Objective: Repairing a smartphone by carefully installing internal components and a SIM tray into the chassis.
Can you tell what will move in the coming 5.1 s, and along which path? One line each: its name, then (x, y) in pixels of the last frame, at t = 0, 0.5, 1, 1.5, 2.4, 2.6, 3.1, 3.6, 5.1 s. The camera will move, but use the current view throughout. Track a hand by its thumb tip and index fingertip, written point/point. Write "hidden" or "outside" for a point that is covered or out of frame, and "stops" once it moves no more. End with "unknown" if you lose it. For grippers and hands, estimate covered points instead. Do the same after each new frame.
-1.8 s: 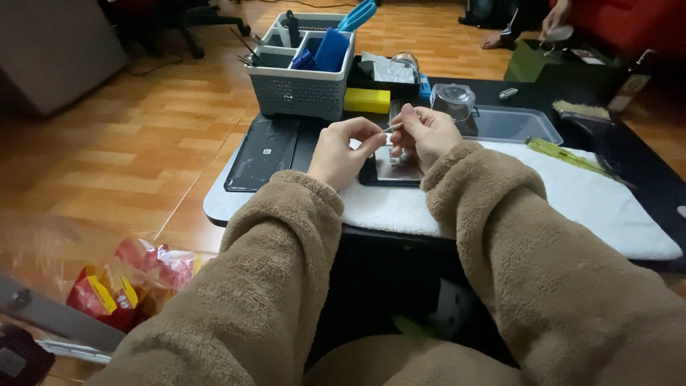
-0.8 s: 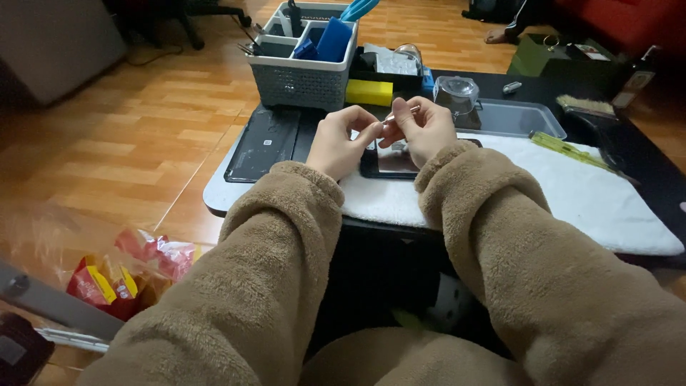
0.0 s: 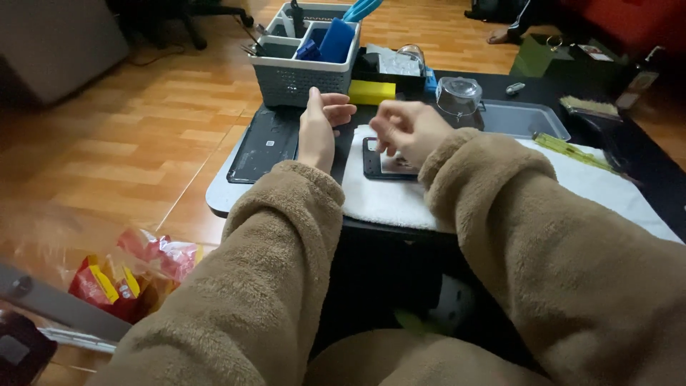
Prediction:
small silver screwdriver: (389, 131) (384, 144) (378, 156) stops
left hand: (312, 92)/(349, 100) (321, 91)/(354, 105) (325, 90)/(357, 107) (323, 91)/(357, 108) (326, 90)/(358, 106) (326, 91)/(357, 106) (347, 101)/(359, 106) (364, 177)/(371, 112) (377, 175)/(383, 124)
right hand: (374, 119)/(376, 138) (369, 132)/(377, 150) (366, 144)/(371, 159) (363, 145)/(370, 158) (373, 139)/(374, 159) stops

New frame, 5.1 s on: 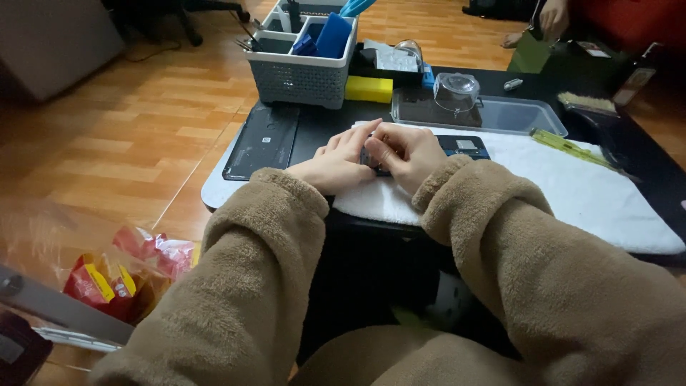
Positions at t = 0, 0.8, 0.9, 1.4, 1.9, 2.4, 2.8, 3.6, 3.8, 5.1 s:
small silver screwdriver: (379, 153) (380, 147) (382, 145) (369, 137) hidden hidden hidden hidden hidden hidden
left hand: (374, 173)/(380, 121) (360, 165)/(371, 114) (346, 159)/(362, 113) (344, 142)/(363, 123) stops
right hand: (366, 137)/(369, 154) (362, 141)/(368, 157) (361, 141)/(368, 155) (353, 144)/(376, 159) (362, 151)/(361, 157) (364, 150)/(372, 154) (367, 157)/(367, 153) (368, 161)/(372, 157) (364, 157)/(377, 157) (359, 156)/(379, 162)

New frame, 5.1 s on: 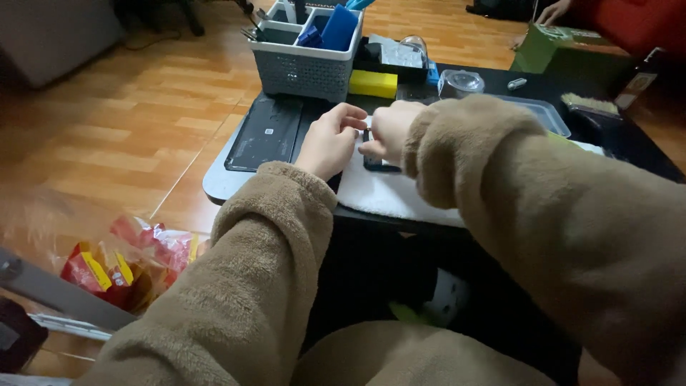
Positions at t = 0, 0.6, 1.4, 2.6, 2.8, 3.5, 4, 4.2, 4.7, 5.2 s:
left hand: (347, 131)/(366, 115) (351, 132)/(368, 116) (353, 133)/(368, 115) (360, 130)/(369, 117) (360, 130)/(369, 118) (360, 130)/(370, 118) (361, 131)/(371, 117) (385, 131)/(381, 115) (379, 126)/(378, 119) (377, 132)/(380, 127)
right hand: (363, 150)/(382, 156) (375, 148)/(383, 154) (376, 148)/(384, 154) (478, 118)/(469, 114) (467, 120)/(468, 117) (471, 124)/(468, 123) (471, 113)/(476, 111) (409, 112)/(407, 112) (378, 122)/(375, 122) (379, 127)/(378, 126)

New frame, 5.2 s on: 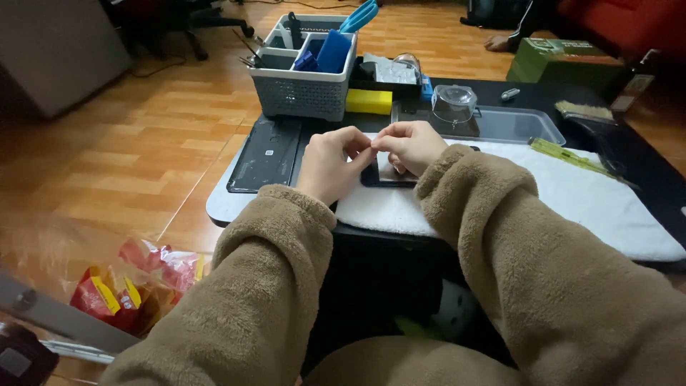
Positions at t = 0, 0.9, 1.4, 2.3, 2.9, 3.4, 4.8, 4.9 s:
right hand: (374, 146)/(373, 145) (382, 128)/(383, 137) (377, 127)/(386, 142) (373, 128)/(382, 145) (375, 129)/(382, 141) (376, 131)/(385, 145) (386, 124)/(391, 139) (385, 128)/(393, 140)

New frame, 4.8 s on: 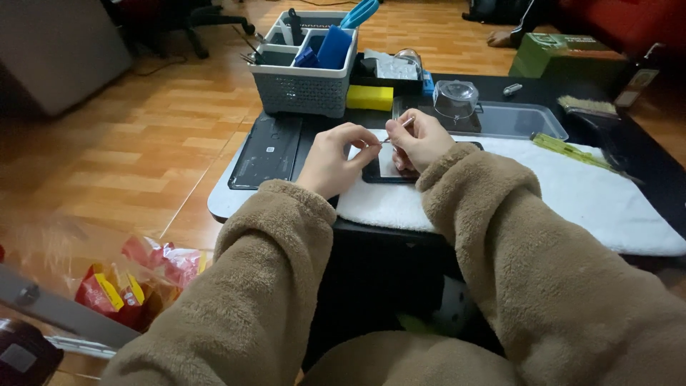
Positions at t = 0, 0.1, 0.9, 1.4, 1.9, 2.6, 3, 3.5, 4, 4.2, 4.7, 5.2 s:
small silver screwdriver: (402, 127) (402, 128) (400, 127) (401, 129) (400, 130) (398, 128) (398, 128) (395, 121) (384, 121) (382, 122) (379, 123) (380, 133)
left hand: (376, 149)/(381, 143) (373, 145)/(377, 141) (374, 148)/(378, 144) (377, 154)/(373, 135) (379, 157)/(373, 136) (376, 151)/(374, 133) (351, 107)/(364, 109) (334, 103)/(352, 112) (323, 100)/(348, 112) (324, 100)/(348, 113) (341, 104)/(360, 124) (360, 147)/(371, 141)
right hand: (388, 119)/(392, 134) (386, 123)/(394, 136) (387, 123)/(390, 133) (386, 124)/(388, 134) (388, 126)/(388, 133) (385, 126)/(386, 134) (388, 119)/(387, 128) (381, 120)/(382, 126) (369, 124)/(373, 129) (370, 124)/(375, 127) (368, 126)/(374, 132) (362, 103)/(392, 131)

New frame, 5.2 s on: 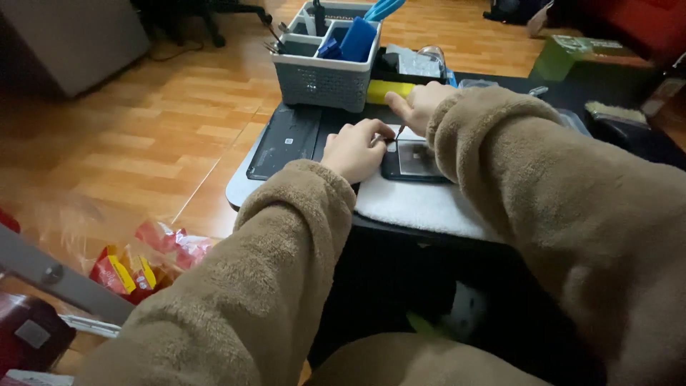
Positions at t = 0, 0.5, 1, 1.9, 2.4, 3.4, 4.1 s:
small silver screwdriver: (401, 130) (400, 130) (398, 130) (399, 122) (398, 121) (499, 96) (489, 119)
left hand: (381, 142)/(392, 137) (382, 142)/(394, 137) (382, 141)/(393, 138) (396, 143)/(392, 141) (400, 140)/(397, 135) (367, 119)/(393, 129) (381, 122)/(394, 134)
right hand: (386, 98)/(413, 128) (382, 105)/(406, 132) (377, 99)/(407, 130) (377, 115)/(404, 138) (400, 124)/(397, 116) (506, 99)/(495, 94) (489, 134)/(484, 129)

